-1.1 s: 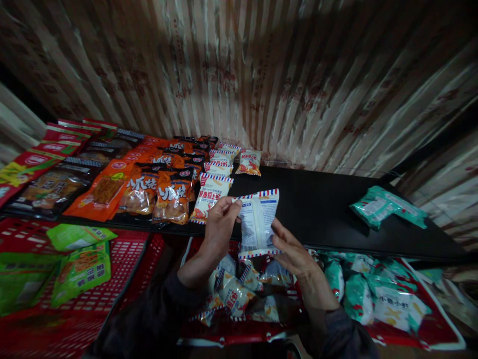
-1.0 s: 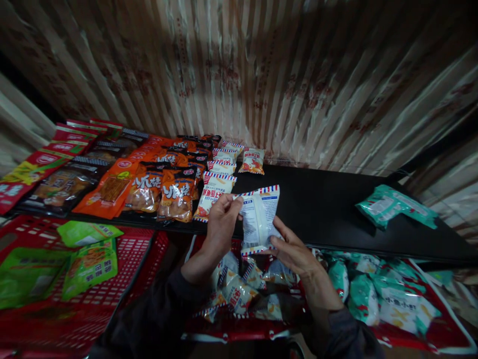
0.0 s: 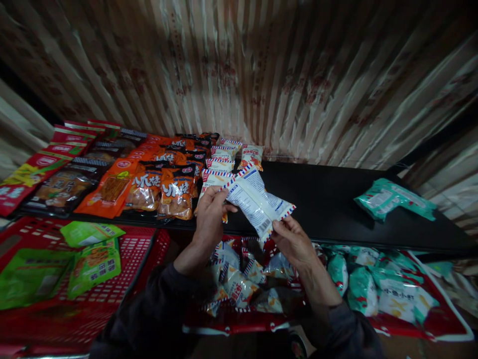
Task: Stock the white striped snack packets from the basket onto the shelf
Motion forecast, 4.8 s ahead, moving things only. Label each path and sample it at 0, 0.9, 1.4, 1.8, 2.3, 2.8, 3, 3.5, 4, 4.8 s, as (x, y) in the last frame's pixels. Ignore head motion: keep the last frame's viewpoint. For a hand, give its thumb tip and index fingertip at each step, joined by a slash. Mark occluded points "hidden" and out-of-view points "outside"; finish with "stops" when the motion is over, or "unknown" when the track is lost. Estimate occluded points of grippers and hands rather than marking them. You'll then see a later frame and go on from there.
white striped snack packet: (258, 202) (259, 204) (281, 192) (250, 199) (258, 210) (274, 226) (274, 225) (271, 225) (272, 225) (251, 200)
left hand: (229, 189)/(228, 191) (227, 189)/(229, 196) (243, 193)/(236, 182) (256, 198)/(248, 190) (261, 211)/(257, 199) (278, 230)/(275, 219) (275, 222)/(275, 217) (272, 218)/(270, 220) (270, 217)/(269, 221) (242, 191)/(243, 194)
right hand: (273, 223)/(269, 214) (281, 217)/(277, 207) (296, 212)/(304, 212) (253, 237)/(246, 235) (290, 207)/(285, 201) (289, 205)/(286, 211) (289, 204)/(286, 207) (286, 204)/(285, 206) (286, 202)/(284, 205) (263, 217)/(265, 205)

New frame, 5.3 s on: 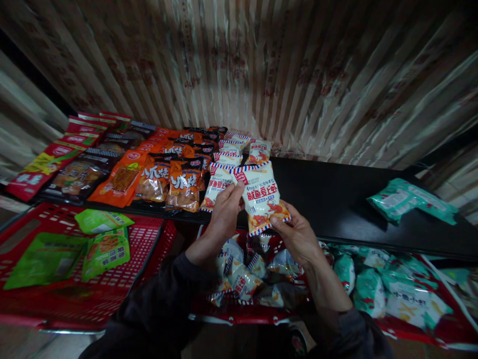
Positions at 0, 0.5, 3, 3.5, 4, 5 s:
white striped snack packet: (262, 196) (268, 192) (299, 228) (278, 196) (277, 196) (281, 209)
left hand: (248, 180)/(251, 186) (264, 192)/(258, 183) (281, 225)/(287, 227) (264, 201)/(269, 200) (272, 205)/(273, 201) (283, 214)/(277, 207)

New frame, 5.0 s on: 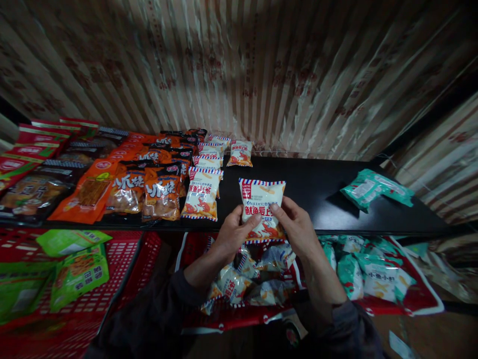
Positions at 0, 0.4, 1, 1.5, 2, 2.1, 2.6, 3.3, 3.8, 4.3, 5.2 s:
white striped snack packet: (261, 209) (266, 212) (251, 201) (256, 196) (257, 195) (257, 194) (256, 192) (262, 193) (267, 188) (264, 188) (246, 199)
left hand: (263, 214)/(259, 208) (266, 218)/(262, 209) (251, 202)/(249, 200) (253, 205)/(251, 196) (254, 210)/(249, 196) (253, 209)/(249, 195) (249, 203)/(249, 193) (253, 208)/(249, 193) (258, 212)/(254, 191) (260, 211)/(254, 189) (246, 199)/(245, 192)
right hand: (271, 205)/(266, 197) (278, 200)/(272, 201) (270, 208)/(262, 204) (269, 209)/(266, 203) (270, 205)/(267, 199) (271, 204)/(267, 198) (265, 211)/(266, 195) (268, 205)/(266, 198) (268, 206)/(277, 189) (269, 209)/(274, 188) (260, 219)/(261, 197)

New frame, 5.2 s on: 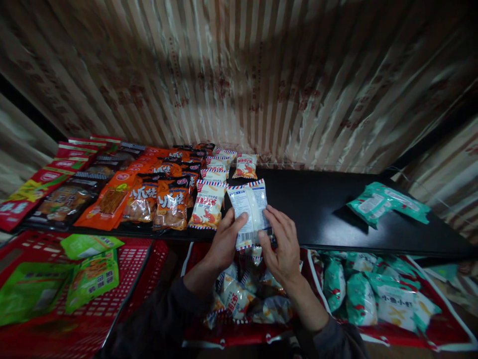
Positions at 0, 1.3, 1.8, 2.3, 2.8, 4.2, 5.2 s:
white striped snack packet: (249, 212) (265, 202) (267, 204) (270, 204) (265, 206) (248, 177) (245, 179)
left hand: (249, 213)/(248, 205) (254, 219)/(252, 202) (258, 219)/(254, 211) (257, 221)/(254, 210) (260, 219)/(255, 211) (245, 197)/(238, 184) (246, 195)/(240, 184)
right hand: (262, 233)/(263, 212) (269, 216)/(274, 204) (277, 211)/(273, 210) (275, 211)/(272, 210) (271, 214)/(266, 212) (253, 177)/(253, 181) (250, 180)/(251, 180)

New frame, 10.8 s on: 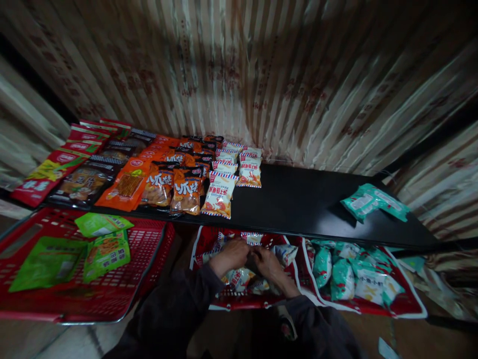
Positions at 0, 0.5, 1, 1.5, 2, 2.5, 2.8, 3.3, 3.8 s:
white striped snack packet: hidden (223, 250) (228, 256) (235, 267) (258, 241) (263, 232) (264, 234) (270, 229) (265, 229)
left hand: (243, 257)/(248, 255) (222, 271)/(222, 261) (219, 256)/(222, 262) (243, 239)/(247, 241) (252, 219)/(248, 205) (257, 211)/(255, 211) (259, 212)/(257, 214) (271, 229)/(264, 214) (268, 229)/(263, 216)
right hand: (253, 253)/(246, 251) (242, 245)/(235, 244) (243, 244)/(236, 243) (250, 259)/(234, 245) (262, 233)/(256, 229) (274, 224)/(266, 221) (276, 220)/(268, 216) (283, 214)/(277, 215) (278, 214)/(272, 215)

